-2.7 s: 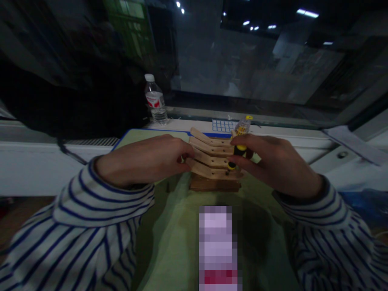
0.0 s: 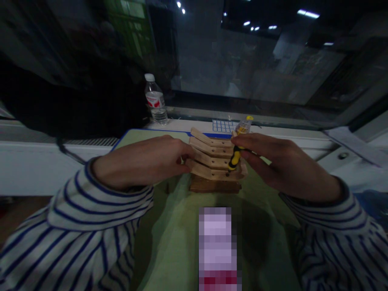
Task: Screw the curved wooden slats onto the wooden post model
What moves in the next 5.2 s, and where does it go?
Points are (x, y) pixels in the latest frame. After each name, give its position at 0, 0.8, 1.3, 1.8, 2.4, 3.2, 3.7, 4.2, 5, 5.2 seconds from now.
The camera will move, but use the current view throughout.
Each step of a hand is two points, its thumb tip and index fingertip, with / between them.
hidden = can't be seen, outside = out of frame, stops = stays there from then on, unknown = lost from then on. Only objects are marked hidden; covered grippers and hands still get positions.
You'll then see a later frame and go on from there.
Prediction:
left hand: (188, 166)/(197, 163) (190, 165)/(198, 164) (190, 165)/(199, 162) (191, 166)/(198, 162) (230, 165)/(231, 158) (233, 163)/(237, 162) (236, 165)/(238, 163) (234, 162)/(236, 163) stops

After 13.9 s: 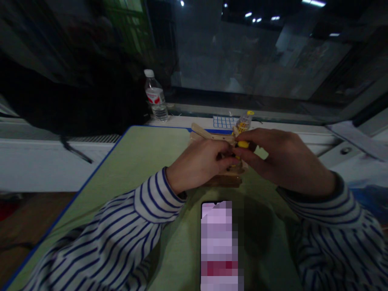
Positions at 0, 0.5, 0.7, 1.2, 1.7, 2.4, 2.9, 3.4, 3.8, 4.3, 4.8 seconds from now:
right hand: (238, 153)/(236, 147) (238, 154)/(234, 142) (240, 154)/(231, 140) (240, 153)/(233, 144) (238, 154)/(233, 143) (242, 155)/(232, 142) (239, 154)/(234, 143) (237, 155)/(236, 144) (237, 156)/(235, 143) (239, 155)/(234, 143) (238, 154)/(236, 146)

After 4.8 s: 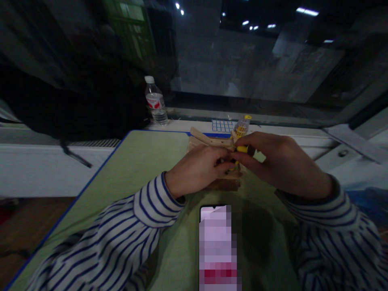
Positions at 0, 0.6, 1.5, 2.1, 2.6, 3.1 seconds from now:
left hand: (231, 165)/(235, 164) (232, 164)/(236, 164) (232, 165)/(233, 167) (208, 168)/(217, 168) (197, 166)/(203, 172) (194, 169)/(201, 167)
right hand: (236, 158)/(234, 150) (240, 157)/(229, 147) (239, 159)/(230, 142) (242, 158)/(231, 147) stops

